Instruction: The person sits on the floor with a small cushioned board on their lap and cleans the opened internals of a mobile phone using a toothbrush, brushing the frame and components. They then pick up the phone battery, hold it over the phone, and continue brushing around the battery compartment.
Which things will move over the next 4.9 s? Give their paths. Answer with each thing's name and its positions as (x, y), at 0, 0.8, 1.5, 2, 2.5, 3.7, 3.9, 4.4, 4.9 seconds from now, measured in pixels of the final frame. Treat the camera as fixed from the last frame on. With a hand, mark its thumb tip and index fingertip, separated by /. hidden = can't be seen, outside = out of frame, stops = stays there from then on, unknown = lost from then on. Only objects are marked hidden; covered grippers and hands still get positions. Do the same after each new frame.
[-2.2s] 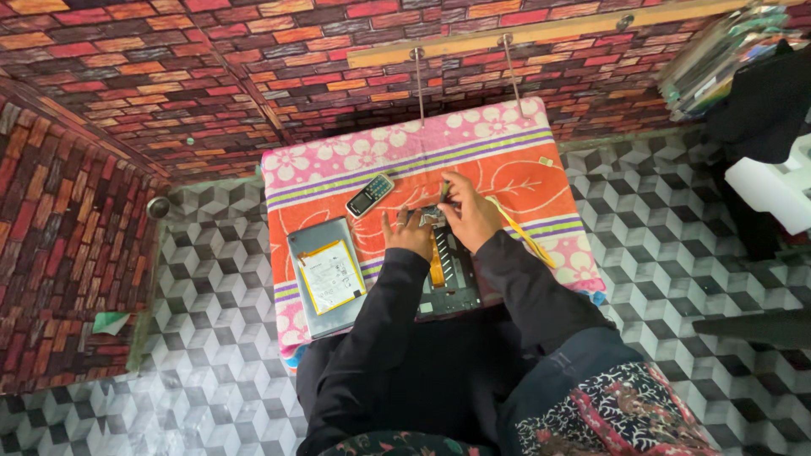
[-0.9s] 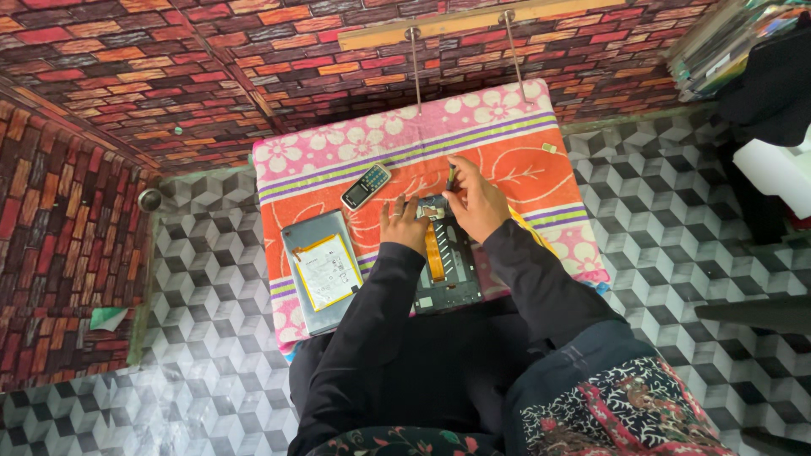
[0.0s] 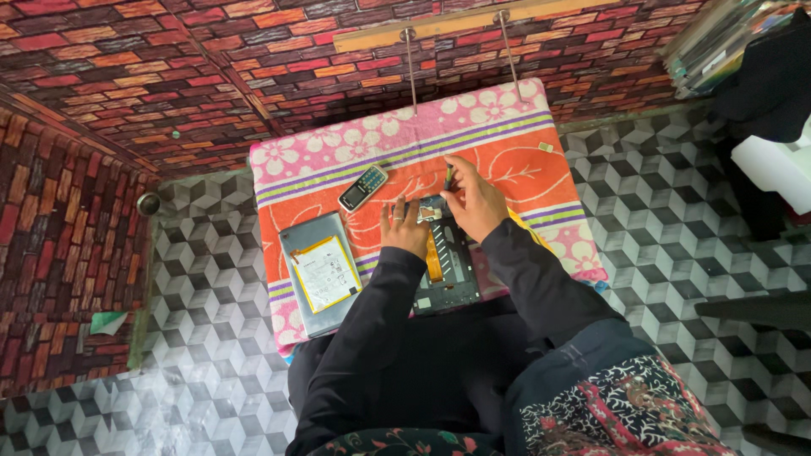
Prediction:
small black and green screwdriver: (449, 179) (451, 179) (450, 180) (447, 183) (448, 182) (425, 202) (441, 195) (456, 264) (481, 251)
left hand: (423, 228)/(422, 228) (421, 226)/(425, 220) (406, 230)/(416, 223) (415, 230)/(419, 222) (427, 227)/(425, 217) (383, 237)/(382, 217) (384, 237)/(381, 215) (417, 279)/(388, 242) (487, 353)/(489, 325)
right hand: (442, 195)/(450, 156) (446, 195)/(452, 156) (445, 195)/(449, 158) (442, 199)/(447, 162) (443, 198)/(449, 160) (421, 215)/(426, 184) (434, 209)/(449, 178) (453, 277)/(459, 243) (492, 250)/(485, 218)

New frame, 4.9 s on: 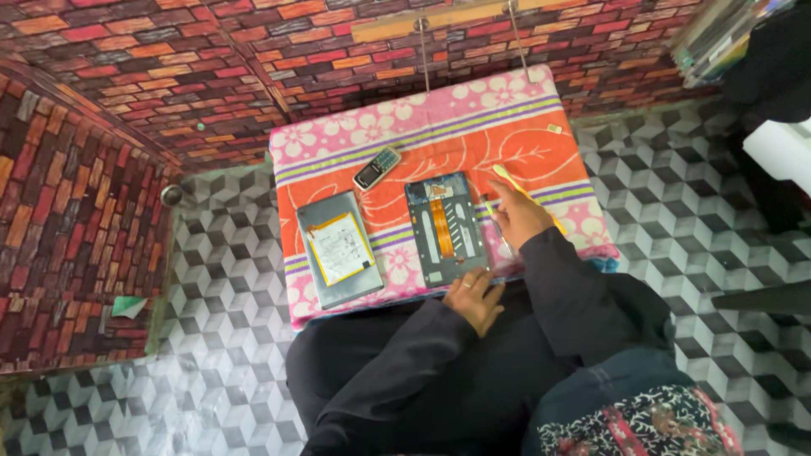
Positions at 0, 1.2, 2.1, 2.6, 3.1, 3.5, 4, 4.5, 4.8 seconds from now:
yellow toothbrush: (526, 195) (451, 219) (465, 260) (518, 265) (517, 249) (503, 212) (477, 202) (457, 218) (488, 208)
left hand: (499, 313)/(501, 284) (498, 302)/(497, 284) (513, 324)/(513, 302) (521, 322)/(506, 305) (481, 326)/(468, 297) (470, 326)/(449, 283) (461, 320)/(437, 275) stops
right hand: (504, 213)/(497, 181) (473, 223)/(472, 214) (488, 256)/(483, 251) (547, 262)/(545, 264) (544, 258)/(538, 255) (524, 224)/(517, 211) (485, 218)/(480, 195) (476, 234)/(468, 207) (503, 237)/(491, 208)

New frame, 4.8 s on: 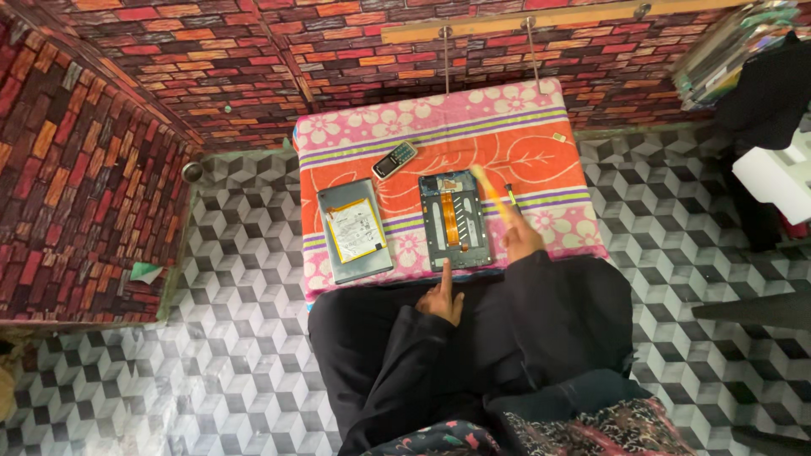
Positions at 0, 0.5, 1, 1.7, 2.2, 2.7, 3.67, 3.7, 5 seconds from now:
yellow toothbrush: (495, 198) (493, 231) (525, 276) (452, 307) (443, 237) (479, 189) (515, 178) (515, 177) (453, 195)
flat white battery with yellow edges: (355, 231) (355, 231) (355, 231) (355, 231) (355, 231) (355, 231) (357, 228) (358, 228) (431, 193)
left hand: (465, 292)/(443, 250) (465, 292)/(432, 251) (463, 295)/(428, 256) (445, 278)/(408, 245) (439, 273)/(411, 245) (443, 278)/(419, 246) (395, 237)/(348, 211) (394, 237)/(349, 212) (396, 187)/(414, 184)
right hand: (506, 224)/(498, 199) (513, 246)/(504, 225) (542, 303)/(537, 284) (473, 338)/(469, 310) (470, 255)/(460, 236) (490, 211)/(481, 195) (518, 218)/(532, 187) (517, 217)/(531, 185) (468, 201)/(469, 191)

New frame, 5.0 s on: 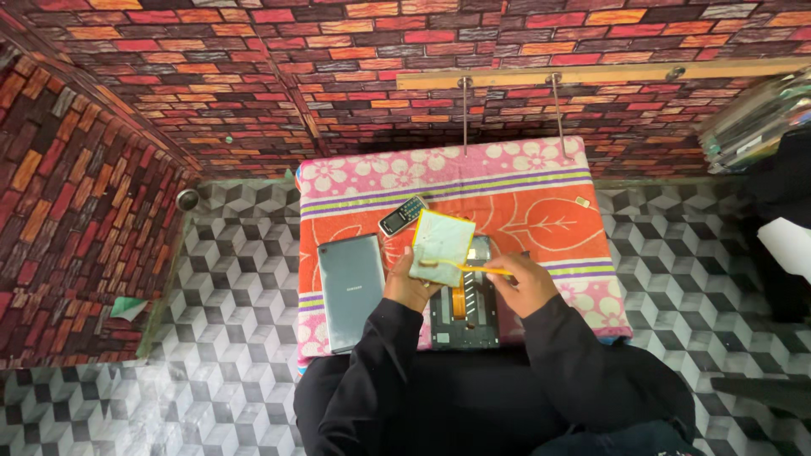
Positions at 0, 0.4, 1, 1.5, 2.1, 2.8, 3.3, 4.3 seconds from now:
yellow toothbrush: (471, 267) (468, 274) (483, 236) (470, 248) (495, 235) (458, 280) (457, 286) (442, 303)
flat white battery with yellow edges: (442, 247) (444, 250) (454, 255) (428, 250) (416, 241) (416, 250) (407, 235) (417, 243)
left hand: (407, 248)/(426, 243) (410, 251)/(430, 247) (438, 268)/(442, 251) (420, 266)/(421, 247) (405, 264)/(402, 237) (395, 261)/(398, 232) (399, 254)/(393, 231) (410, 260)/(404, 236)
right hand: (489, 276)/(490, 265) (484, 282)/(481, 269) (499, 263)/(500, 248) (490, 272)/(481, 261) (507, 260)/(501, 253) (483, 292)/(476, 279) (482, 300)/(477, 286) (468, 314)/(462, 301)

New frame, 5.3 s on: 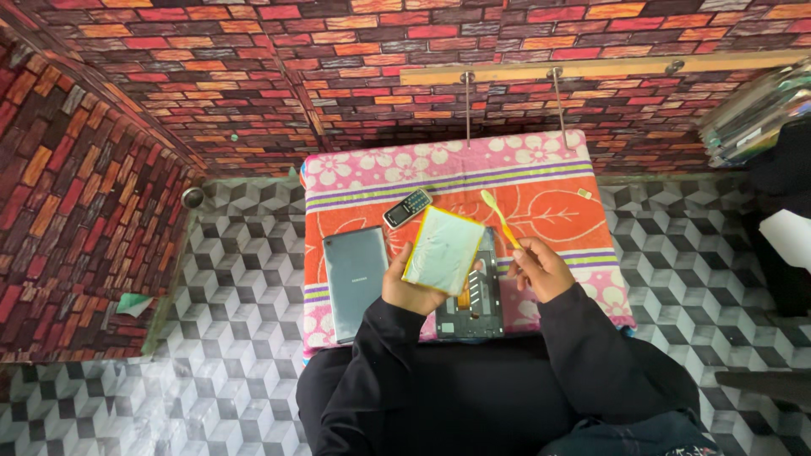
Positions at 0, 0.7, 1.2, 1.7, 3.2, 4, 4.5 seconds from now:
yellow toothbrush: (506, 225) (492, 260) (481, 284) (478, 247) (494, 254) (496, 249) (481, 254)
flat white battery with yellow edges: (444, 251) (436, 254) (441, 260) (449, 268) (467, 307) (473, 312) (475, 312)
left hand: (405, 243)/(447, 233) (430, 255)/(421, 227) (406, 238)/(437, 235) (413, 240)/(442, 236) (453, 263)/(478, 272) (469, 283)/(476, 283) (469, 281)/(480, 282)
right hand: (517, 252)/(508, 251) (509, 276)/(495, 259) (502, 288)/(486, 271) (494, 273)/(484, 249) (486, 279)/(492, 256) (490, 271)/(501, 271) (486, 275)/(488, 270)

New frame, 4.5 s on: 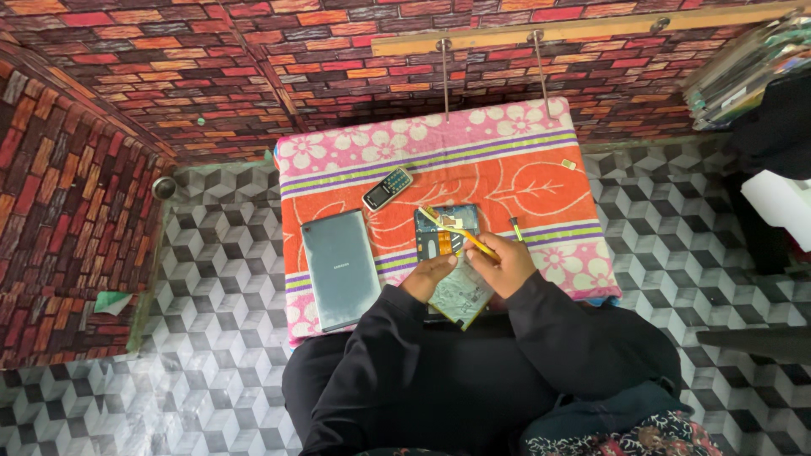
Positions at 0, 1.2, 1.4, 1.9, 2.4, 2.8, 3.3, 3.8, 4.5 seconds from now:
yellow toothbrush: (464, 233) (465, 242) (459, 248) (473, 240) (475, 231) (449, 243) (447, 234) (440, 238) (441, 238)
flat white battery with yellow edges: (460, 291) (464, 292) (464, 293) (472, 292) (457, 281) (431, 244) (431, 242) (430, 240) (402, 226)
left hand: (454, 260)/(465, 260) (455, 260)/(463, 257) (456, 260)/(463, 256) (463, 268)/(462, 263) (433, 246)/(436, 245) (398, 227)/(397, 224) (397, 232)/(399, 226) (394, 228)/(394, 223) (362, 223)/(361, 218)
right hand: (469, 254)/(471, 249) (465, 261)/(473, 249) (465, 258)/(469, 247) (479, 267)/(467, 261) (480, 251)/(475, 241) (470, 256)/(469, 252) (460, 254)/(450, 239) (461, 255)/(451, 239) (460, 261)/(447, 247)

